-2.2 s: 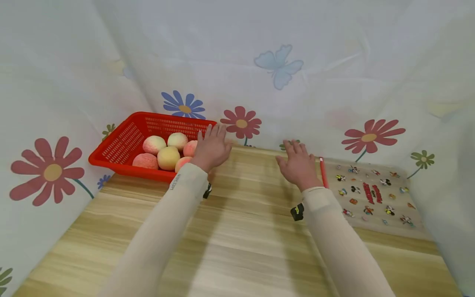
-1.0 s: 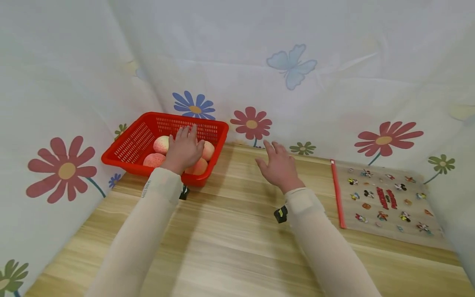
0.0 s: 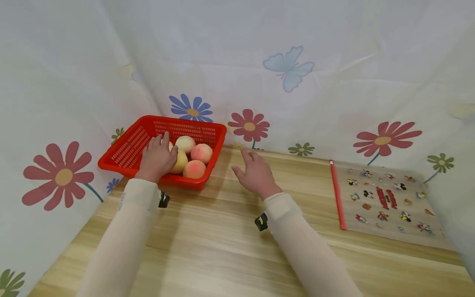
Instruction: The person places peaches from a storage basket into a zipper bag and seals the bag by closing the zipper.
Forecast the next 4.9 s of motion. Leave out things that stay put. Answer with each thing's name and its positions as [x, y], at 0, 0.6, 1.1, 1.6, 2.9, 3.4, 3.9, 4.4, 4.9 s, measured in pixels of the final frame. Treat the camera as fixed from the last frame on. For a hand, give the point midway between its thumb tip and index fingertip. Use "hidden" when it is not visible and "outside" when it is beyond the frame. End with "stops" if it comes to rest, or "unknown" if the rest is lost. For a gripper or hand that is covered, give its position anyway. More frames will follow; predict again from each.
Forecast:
red plastic basket: [163, 152] [163, 152] [163, 152] [163, 152] [167, 152] [172, 153] [177, 154] [182, 155] [187, 156]
left hand: [169, 140] [158, 143] [144, 147] [127, 152] unknown
right hand: [233, 158] [221, 160] [212, 161] [206, 161] [205, 161] [213, 161] [218, 161] [223, 163] [229, 164]

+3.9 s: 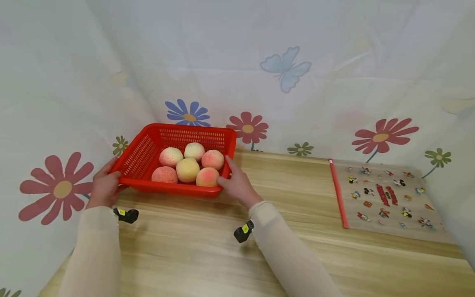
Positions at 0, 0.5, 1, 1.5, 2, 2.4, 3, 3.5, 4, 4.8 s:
red plastic basket: [176, 160] [181, 161] [186, 162] [193, 163] [200, 164] [207, 165] [216, 164] [224, 165] [232, 165] [242, 165]
left hand: [119, 162] [123, 163] [127, 165] [133, 166] [139, 167] [145, 167] [154, 168] [162, 168] [169, 168] [180, 167]
right hand: [218, 166] [223, 167] [229, 168] [237, 168] [244, 169] [251, 170] [261, 171] [269, 172] [277, 172] [288, 173]

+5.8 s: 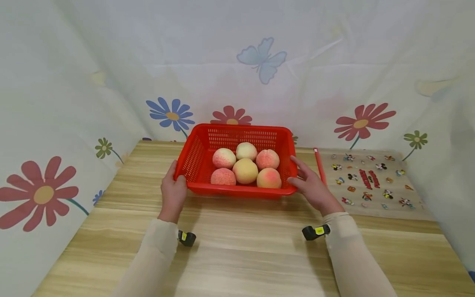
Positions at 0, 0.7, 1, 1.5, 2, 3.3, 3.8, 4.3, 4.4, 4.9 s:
left hand: [175, 166] [176, 165] [176, 165] [176, 165] [176, 165] [176, 166] [176, 165] [182, 158] [184, 157] [202, 155]
right hand: [282, 166] [283, 167] [288, 163] [304, 158] [312, 159] [316, 170] [316, 171] [322, 166] [323, 165] [325, 160]

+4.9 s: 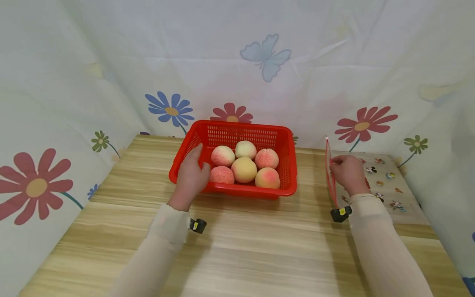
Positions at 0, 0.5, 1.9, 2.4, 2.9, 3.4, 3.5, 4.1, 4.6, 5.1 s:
clear cartoon-print bag with red zipper: [365, 181] [363, 182] [352, 178] [349, 176] [347, 176] [345, 177] [345, 177] [344, 178] [349, 177] [366, 168]
left hand: [201, 152] [224, 154] [271, 157] [287, 157] [304, 157] [319, 161] [321, 162] [318, 162] [312, 156] [311, 155]
right hand: [325, 162] [325, 160] [324, 154] [323, 156] [322, 155] [320, 155] [320, 155] [319, 161] [343, 154] [396, 148]

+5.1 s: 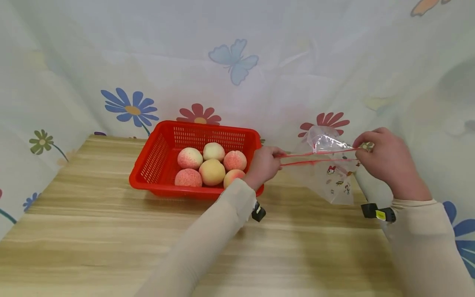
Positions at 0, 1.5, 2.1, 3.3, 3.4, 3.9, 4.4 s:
clear cartoon-print bag with red zipper: [325, 167] [306, 178] [298, 178] stops
yellow-pink peach: [234, 180] [234, 180] [234, 180] [234, 180] [234, 180] [234, 180] [244, 178]
left hand: [277, 157] [269, 158] [263, 154] [241, 171] [240, 172] [241, 181] [240, 185]
right hand: [348, 149] [309, 156] [302, 154] stops

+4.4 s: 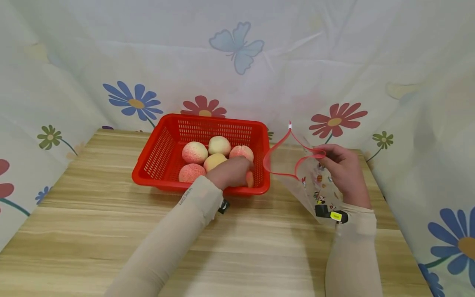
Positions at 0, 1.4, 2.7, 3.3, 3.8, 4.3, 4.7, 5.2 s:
yellow-pink peach: [246, 177] [250, 159] [276, 161] [278, 164] [322, 195] stops
left hand: [246, 182] [250, 158] [274, 160] [279, 163] [273, 161] [256, 157] [241, 156] [231, 161]

